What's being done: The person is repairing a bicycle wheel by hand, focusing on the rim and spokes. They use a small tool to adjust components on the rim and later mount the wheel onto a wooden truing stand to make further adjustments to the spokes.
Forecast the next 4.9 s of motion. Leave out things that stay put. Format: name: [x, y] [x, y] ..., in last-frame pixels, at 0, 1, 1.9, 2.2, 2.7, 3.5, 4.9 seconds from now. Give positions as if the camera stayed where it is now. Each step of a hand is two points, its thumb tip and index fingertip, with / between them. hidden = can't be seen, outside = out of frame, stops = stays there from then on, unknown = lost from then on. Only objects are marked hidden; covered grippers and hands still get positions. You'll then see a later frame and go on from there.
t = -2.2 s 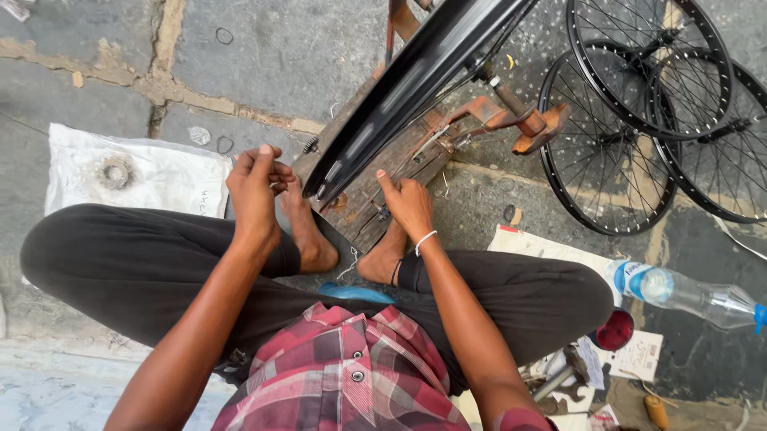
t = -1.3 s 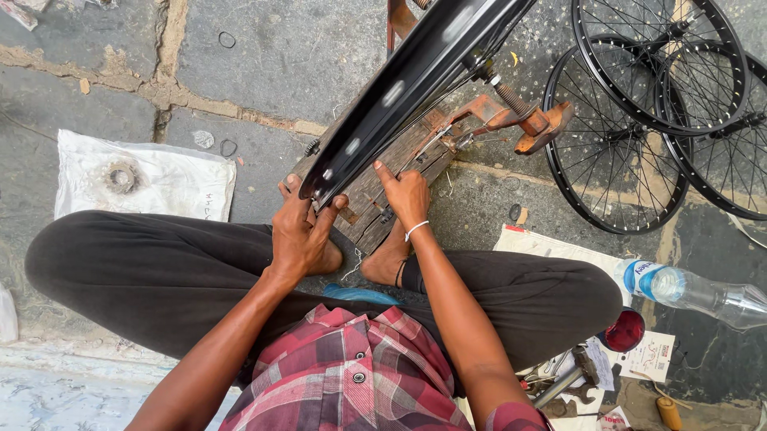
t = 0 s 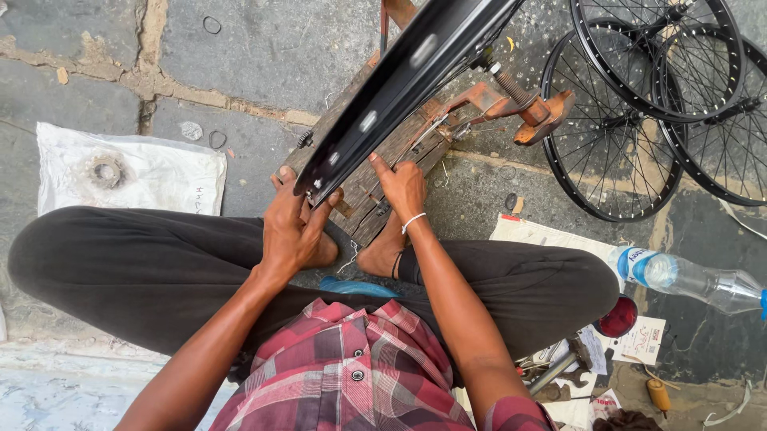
black spoked bicycle wheel: [410, 84] [497, 49] [561, 90] [562, 82] [604, 68] [593, 83] [652, 52]
left hand: [332, 199]/[322, 179] [366, 215]/[346, 138] [423, 229]/[391, 138] [431, 229]/[412, 157] [454, 249]/[459, 145] [461, 255]/[452, 140] [478, 224]/[469, 130]
right hand: [369, 154]/[395, 184] [383, 178]/[396, 142] [432, 201]/[458, 141] [423, 187]/[431, 139] [443, 200]/[479, 158] [439, 210]/[461, 171] [491, 187]/[499, 86]

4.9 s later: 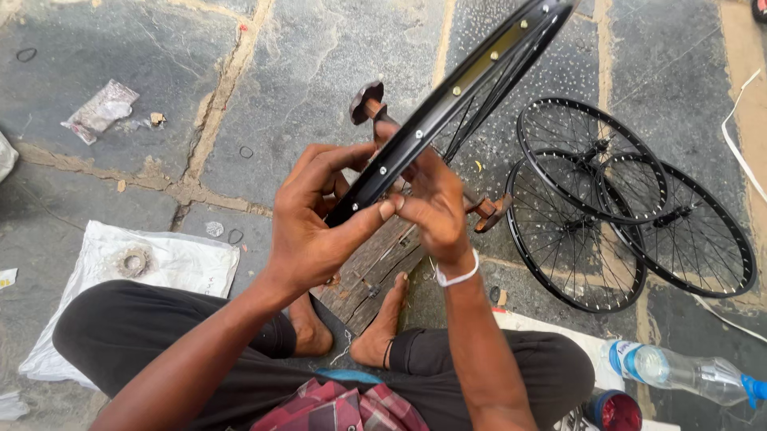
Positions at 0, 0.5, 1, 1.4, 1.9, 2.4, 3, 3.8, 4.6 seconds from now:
black spoked bicycle wheel: [449, 114] [447, 117] [449, 119] [449, 119] [447, 114] [444, 125] [450, 112] [443, 132] [448, 118]
left hand: [389, 207]/[373, 151] [378, 221]/[369, 170] [390, 219]/[386, 156] [393, 215]/[373, 153] [402, 209]/[382, 164] [393, 225]/[384, 158] [387, 215]/[366, 163] [392, 223]/[379, 184] [399, 215]/[386, 170]
right hand: [399, 194]/[394, 141] [382, 195]/[387, 152] [400, 195]/[409, 163] [374, 195]/[400, 185] [400, 189]/[390, 151] [379, 216]/[404, 183] [401, 204]/[392, 158] [400, 206]/[393, 165] [403, 201]/[398, 165]

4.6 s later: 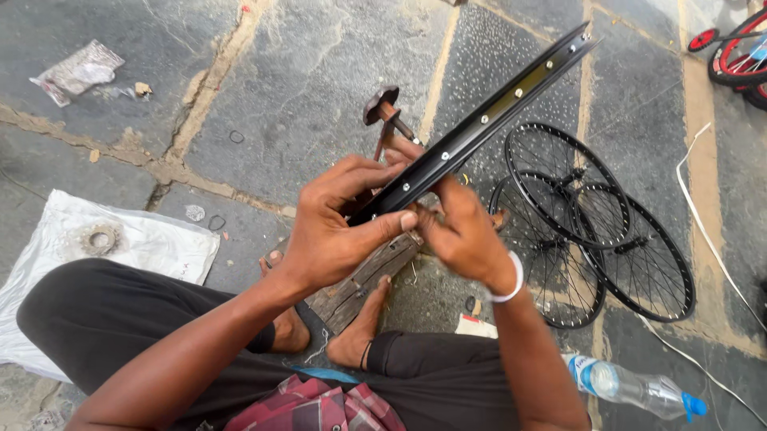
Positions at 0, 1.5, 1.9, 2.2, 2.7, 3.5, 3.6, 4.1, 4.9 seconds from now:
black spoked bicycle wheel: [470, 134] [396, 190] [388, 196] [389, 193] [387, 185] [377, 187] [376, 192] [422, 174] [482, 163]
left hand: [411, 219]/[403, 174] [267, 235]/[276, 243] [308, 282]/[301, 252] [320, 273]/[311, 250] [323, 261]/[309, 253] [323, 258]/[314, 243] [319, 266]/[313, 251] [334, 280]/[322, 224] [403, 253]/[396, 198]
right hand: [414, 206]/[413, 171] [348, 251]/[363, 276] [345, 253]/[364, 279] [346, 255]/[364, 281] [344, 252]/[364, 282] [341, 254]/[360, 282] [341, 252]/[360, 280] [353, 274]/[365, 256] [402, 237]/[405, 188]

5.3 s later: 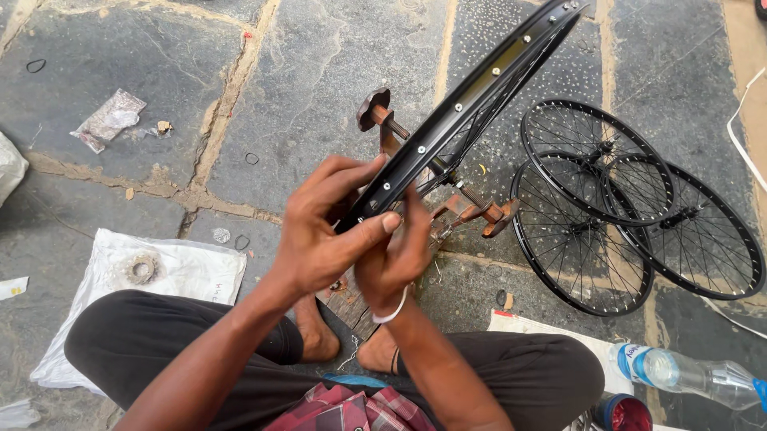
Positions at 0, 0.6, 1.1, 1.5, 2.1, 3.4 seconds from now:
black spoked bicycle wheel: [458, 122] [460, 114] [449, 111] [463, 118] [463, 107] [469, 112]
left hand: [393, 220]/[383, 165] [395, 212]/[377, 161] [390, 214]/[375, 173] [397, 221]/[382, 167] [409, 196]/[390, 135] [404, 212]/[388, 149]
right hand: [376, 212]/[406, 182] [382, 190]/[407, 176] [394, 198]/[382, 163] [376, 198]/[406, 177] [411, 178]/[417, 151] [391, 203]/[406, 182]

